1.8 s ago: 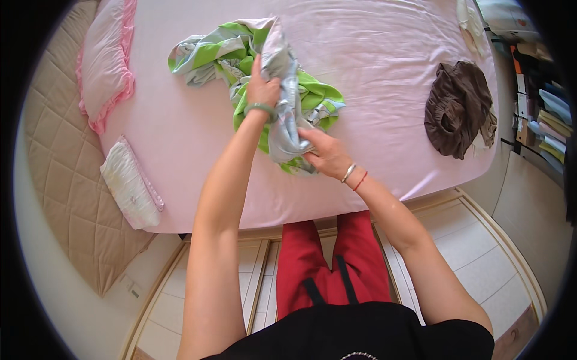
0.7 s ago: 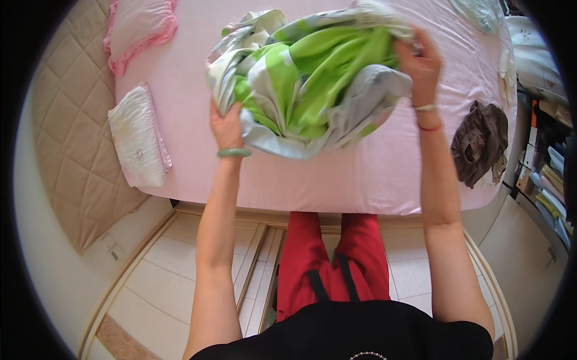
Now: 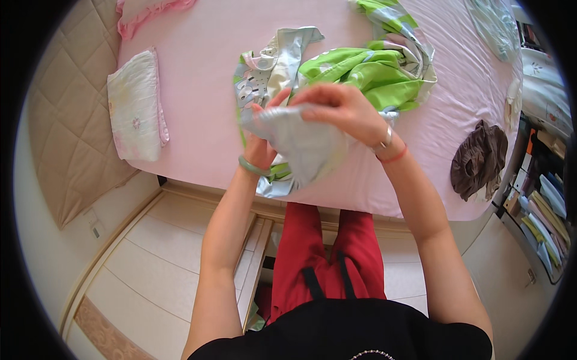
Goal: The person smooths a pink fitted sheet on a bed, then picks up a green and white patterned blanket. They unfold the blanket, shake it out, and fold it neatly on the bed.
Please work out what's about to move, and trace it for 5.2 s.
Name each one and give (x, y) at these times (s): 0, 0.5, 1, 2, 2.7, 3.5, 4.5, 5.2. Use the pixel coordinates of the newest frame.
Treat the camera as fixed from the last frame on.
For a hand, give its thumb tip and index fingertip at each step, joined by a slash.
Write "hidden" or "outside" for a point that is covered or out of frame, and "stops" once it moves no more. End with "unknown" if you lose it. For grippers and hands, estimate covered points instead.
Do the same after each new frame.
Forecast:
green and white patterned blanket: (334, 81) (325, 99) (313, 110) (331, 106) (331, 96) (329, 132) (351, 162) (353, 162)
left hand: (260, 106)/(285, 94) (260, 76)/(250, 66) (232, 117)/(206, 110) (203, 141)/(208, 138) (341, 145)/(341, 128) (295, 218)/(300, 208) (347, 187)/(347, 181) (368, 208)/(366, 202)
right hand: (309, 115)/(297, 106) (294, 165)/(295, 158) (297, 175)/(300, 170) (351, 144)/(354, 137) (389, 117)/(393, 111) (405, 61)/(411, 49) (461, 172)/(458, 168) (415, 163)/(409, 163)

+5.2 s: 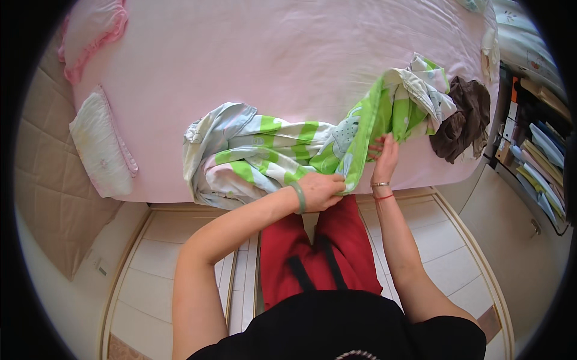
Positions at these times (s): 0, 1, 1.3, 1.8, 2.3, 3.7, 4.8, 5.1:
green and white patterned blanket: (316, 148) (299, 111) (297, 129) (289, 135) (303, 131) (325, 122) (305, 131) (298, 104)
left hand: (339, 196)/(337, 188) (239, 104)/(243, 94) (253, 140)/(264, 132) (174, 133)/(176, 123) (290, 97)/(291, 89) (307, 109)/(310, 97) (317, 96)/(311, 91) (274, 83)/(295, 87)
right hand: (385, 136)/(379, 136) (299, 155)/(297, 149) (308, 95)/(304, 83) (348, 131)/(350, 128) (382, 90)/(373, 78) (448, 112)/(448, 111) (412, 69)/(406, 59) (396, 59)/(385, 54)

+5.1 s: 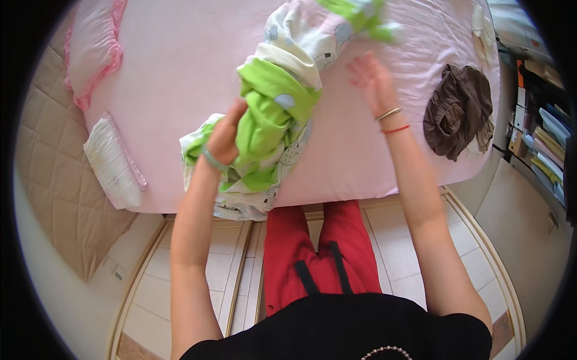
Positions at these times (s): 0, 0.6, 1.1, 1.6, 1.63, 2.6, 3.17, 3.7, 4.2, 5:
green and white patterned blanket: (270, 117) (275, 145) (271, 154) (271, 119) (270, 117) (304, 128) (320, 107) (324, 112) (338, 116) (338, 123)
left hand: (244, 100)/(267, 101) (179, 114)/(182, 111) (257, 119)/(250, 97) (142, 56)/(147, 55) (141, 59)/(146, 60) (326, 77)/(313, 71) (332, 48)/(310, 31) (340, 50)/(331, 54) (367, 64)/(365, 58) (342, 54)/(342, 48)
right hand: (369, 56)/(361, 52) (388, 150)/(385, 152) (320, 128)/(334, 133) (408, 120)/(405, 126) (413, 122)/(410, 130) (370, 58)/(374, 49) (380, 1)/(359, 6) (397, 78)/(406, 65) (411, 62)/(403, 57) (382, 63)/(378, 54)

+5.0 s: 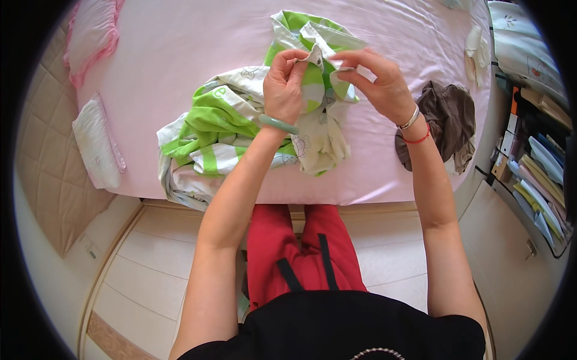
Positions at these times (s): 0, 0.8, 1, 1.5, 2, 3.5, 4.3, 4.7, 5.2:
green and white patterned blanket: (293, 130) (239, 159) (222, 159) (191, 191) (145, 252) (150, 182) (180, 149) (224, 180) (107, 191)
left hand: (307, 64)/(308, 58) (264, 74)/(249, 64) (233, 105)/(225, 109) (242, 155)/(239, 146) (202, 141)/(195, 125) (187, 207)/(186, 198) unknown
right hand: (342, 75)/(338, 66) (295, 33)/(303, 21) outside unknown

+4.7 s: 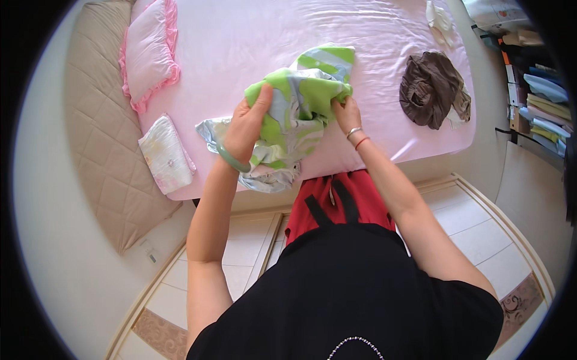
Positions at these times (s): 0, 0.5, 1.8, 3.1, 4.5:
green and white patterned blanket: (288, 117) (238, 98) (231, 37) (332, 133) (218, 39)
left hand: (267, 85)/(281, 90) (106, 96)/(161, 54) (95, 50)/(111, 35) unknown
right hand: (334, 98)/(338, 96) (333, 86)/(335, 87) unknown

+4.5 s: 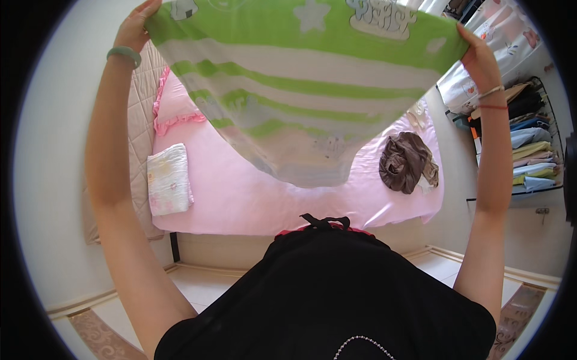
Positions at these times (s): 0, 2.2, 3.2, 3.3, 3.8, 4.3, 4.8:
green and white patterned blanket: (307, 76) (285, 33) (312, 191) (312, 193) (308, 174) (307, 167) (307, 167)
left hand: (154, 5)/(154, 5) (138, 18)/(138, 12) (246, 258)/(243, 245) (248, 262)/(245, 250) (238, 223)/(234, 217) (244, 158)/(241, 157) (295, 166)/(294, 154)
right hand: (461, 25)/(448, 22) outside (409, 198)/(406, 201) (408, 201)/(405, 205) (398, 174)/(394, 178) (365, 140)/(367, 140) (314, 163)/(314, 148)

